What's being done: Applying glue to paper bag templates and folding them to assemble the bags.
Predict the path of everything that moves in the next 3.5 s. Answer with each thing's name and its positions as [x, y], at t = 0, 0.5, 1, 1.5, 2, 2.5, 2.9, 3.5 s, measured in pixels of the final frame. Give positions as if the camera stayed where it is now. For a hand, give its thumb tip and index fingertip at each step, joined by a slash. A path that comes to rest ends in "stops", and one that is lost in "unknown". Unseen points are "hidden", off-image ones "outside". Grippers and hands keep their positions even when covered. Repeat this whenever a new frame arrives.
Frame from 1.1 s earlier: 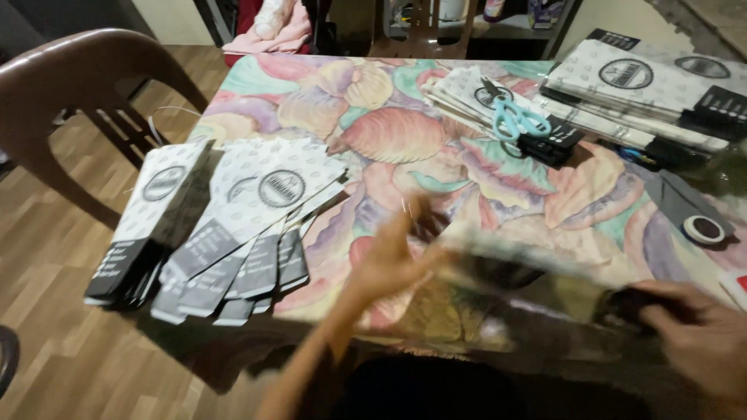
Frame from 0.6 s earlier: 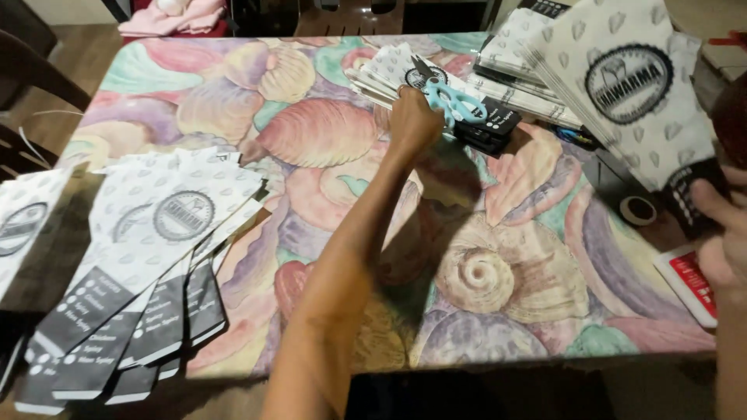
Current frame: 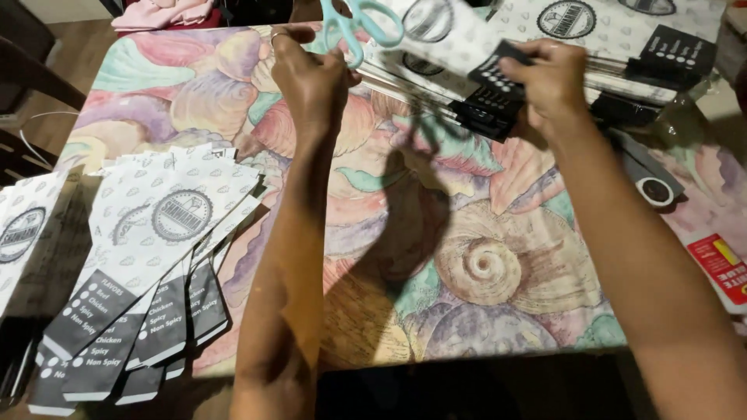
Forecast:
stack of folded shawarma paper bags: [453, 42] [440, 95] [440, 95] [440, 95] [440, 95] [440, 95] hidden hidden
light blue scissors: [350, 23] [428, 88] [411, 129] [411, 129] [411, 129] hidden hidden hidden
bunch of shawarma bag templates: hidden hidden [156, 250] [313, 224] [323, 239] [327, 245] stops
single shawarma bag template: [163, 238] [163, 238] [173, 235] [359, 238] [458, 231] [470, 241] stops
left hand: [329, 54]/[314, 37] [427, 99]/[423, 101] [144, 272]/[148, 227] [344, 258]/[329, 221] [298, 304]/[317, 243] [475, 362]/[472, 338] [487, 348]/[479, 343] [475, 342]/[477, 333]
right hand: [503, 66]/[511, 52] [506, 86]/[517, 63] [576, 243]/[575, 214] [366, 345]/[340, 331] [483, 321]/[460, 309] [488, 362]/[492, 347] [501, 352]/[502, 352] [516, 341]/[500, 334]

